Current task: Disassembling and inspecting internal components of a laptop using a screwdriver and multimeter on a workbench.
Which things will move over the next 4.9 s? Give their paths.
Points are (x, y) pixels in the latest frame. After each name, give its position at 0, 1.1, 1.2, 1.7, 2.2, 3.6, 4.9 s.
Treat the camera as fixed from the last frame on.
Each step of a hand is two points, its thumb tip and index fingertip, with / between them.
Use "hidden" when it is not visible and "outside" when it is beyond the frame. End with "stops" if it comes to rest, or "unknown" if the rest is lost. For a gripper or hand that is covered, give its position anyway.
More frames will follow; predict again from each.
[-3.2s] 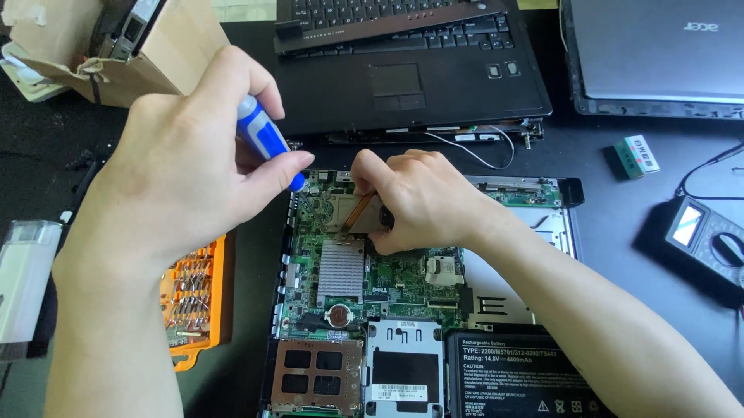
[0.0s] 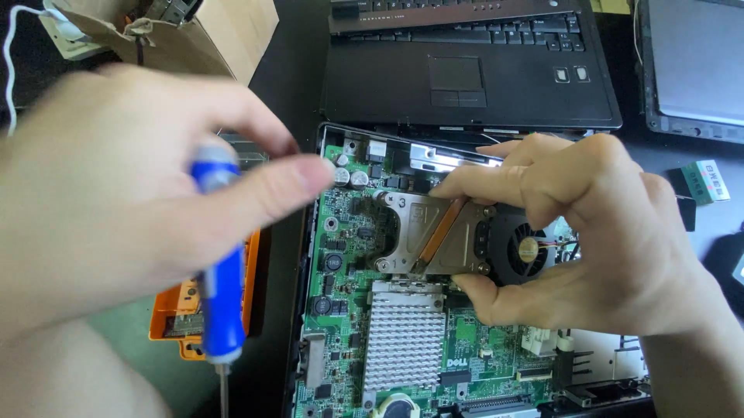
blue and grey screwdriver: (221, 296) (254, 303) (254, 303) (264, 296) (269, 290) (444, 263) (542, 234)
heatsink and fan assembly with copper pipe: (467, 238) (449, 231) (449, 231) (448, 229) (450, 226) (476, 252) (475, 261)
open laptop base with exposed motherboard: (511, 348) (479, 351) (479, 352) (481, 349) (482, 348) (523, 376) (523, 376)
left hand: (198, 163)/(131, 214) (319, 185)/(221, 219) (323, 189)/(224, 214) (328, 181)/(228, 207) (330, 169)/(243, 207) (523, 350)/(496, 257) (528, 269)/(626, 194)
right hand: (467, 270)/(540, 200) (454, 271)/(465, 208) (455, 275)/(463, 210) (471, 266)/(455, 207) (451, 265)/(455, 204) (436, 261)/(421, 231) (463, 287)/(447, 207)

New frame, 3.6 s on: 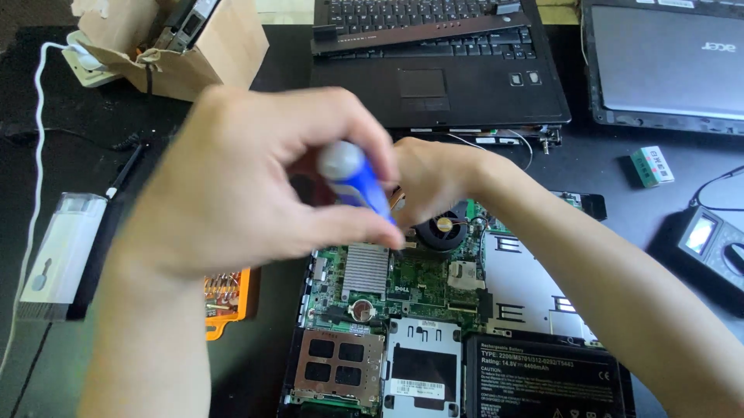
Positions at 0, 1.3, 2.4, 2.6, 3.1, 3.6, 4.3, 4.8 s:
blue and grey screwdriver: (363, 195) (436, 190) (437, 172) (442, 178) (442, 177) (441, 176) (445, 175) (423, 166)
left hand: (410, 244)/(383, 187) (432, 214)/(477, 163) (445, 198)/(468, 143) (451, 201)/(473, 149) (451, 201)/(469, 146) (452, 202)/(467, 145) (448, 203)/(476, 139) (424, 189)/(452, 130)
right hand: (395, 230)/(385, 209) (418, 252)/(401, 188) (409, 233)/(407, 199) (412, 236)/(410, 200) (416, 232)/(414, 191) (414, 233)/(414, 187) (415, 232)/(415, 179) (416, 233)/(408, 171)

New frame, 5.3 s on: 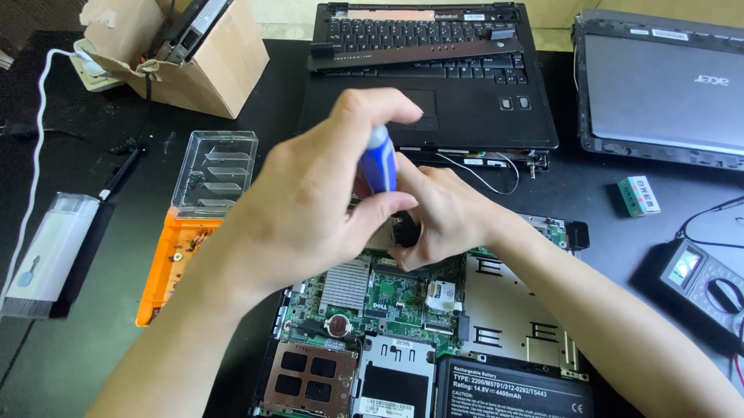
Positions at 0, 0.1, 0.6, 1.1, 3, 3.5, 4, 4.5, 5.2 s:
blue and grey screwdriver: (379, 168) (367, 162) (288, 139) (193, 123) (329, 391) (415, 275) (358, 230) (334, 211) (305, 188)
heatsink and fan assembly with copper pipe: (394, 231) (388, 231) (387, 239) (417, 226) outside stops
black multimeter with test leads: (707, 286) (707, 286) (707, 286) (707, 286) outside outside (735, 175) (689, 267) (723, 331)
left hand: (407, 212)/(406, 114) (401, 206)/(387, 105) (348, 176)/(266, 10) unknown
right hand: (403, 252)/(381, 186) (405, 255)/(391, 195) (401, 272)/(378, 220) (429, 253)/(387, 205) outside unknown

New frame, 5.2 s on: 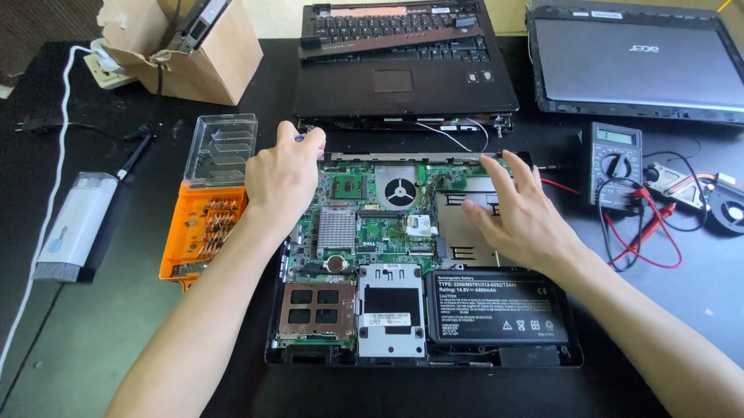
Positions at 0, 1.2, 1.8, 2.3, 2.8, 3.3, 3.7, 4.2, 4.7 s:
blue and grey screwdriver: (300, 138) (434, 239) (430, 236) (434, 237) (424, 241) (435, 236) (430, 228) (433, 243) (438, 238)
left hand: (317, 148)/(314, 157) (452, 259)/(451, 226) (445, 252)/(445, 227) (447, 254)/(448, 232) (428, 261)/(446, 227) (445, 255)/(447, 219) (454, 252)/(444, 198) (447, 270)/(473, 230) (452, 262)/(454, 214)
right hand: (467, 208)/(479, 160) (429, 239)/(437, 227) (420, 241)/(436, 226) (423, 244)/(434, 228) (432, 231)/(444, 228) (427, 301)/(421, 236) (422, 262)/(428, 229) (413, 263)/(431, 248) (463, 202)/(447, 211)

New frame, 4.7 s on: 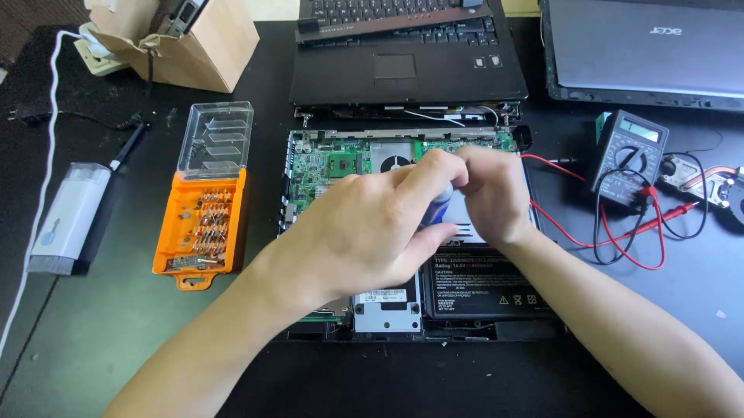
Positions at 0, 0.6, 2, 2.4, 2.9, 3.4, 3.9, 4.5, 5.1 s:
blue and grey screwdriver: (435, 210) (439, 213) (419, 197) (406, 181) (414, 190) (416, 192) (419, 193) (426, 197) (433, 201)
left hand: (450, 237)/(452, 185) (467, 234)/(437, 190) (448, 218)/(440, 167) (442, 200)/(425, 155) (439, 205)/(429, 162) (443, 207)/(430, 167) (434, 216)/(431, 166) (428, 223)/(450, 196) (434, 225)/(444, 183)
right hand: (465, 179)/(448, 189) (482, 139)/(445, 164) (496, 122)/(449, 155) (493, 121)/(443, 155) (488, 123)/(443, 158) (486, 124)/(441, 161) (484, 125)/(440, 161) (482, 123)/(436, 160) (479, 128)/(433, 164)

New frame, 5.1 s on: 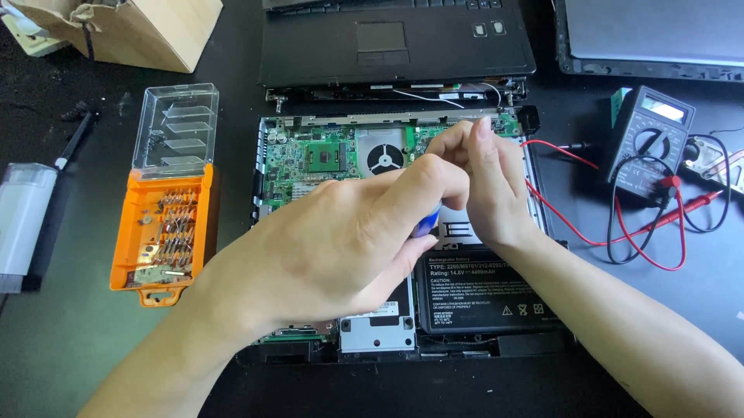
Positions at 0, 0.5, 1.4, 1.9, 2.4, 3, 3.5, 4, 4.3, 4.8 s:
blue and grey screwdriver: (428, 222) (437, 226) (414, 206) (413, 221) (423, 228) (323, 148) (343, 167) hidden hidden hidden
left hand: (429, 249)/(442, 202) (437, 250)/(444, 208) (445, 244)/(425, 177) (411, 249)/(448, 188) (391, 233)/(467, 197) (381, 169)/(364, 97) (391, 238)/(425, 152) (393, 231)/(453, 196) (392, 232)/(453, 199) (397, 247)/(457, 216)
right hand: (484, 123)/(426, 164) (483, 125)/(424, 166) (474, 129)/(429, 175) (408, 258)/(403, 229) (425, 254)/(418, 245) (441, 147)/(403, 159) (405, 192)/(395, 187) (416, 168)/(413, 158) stops

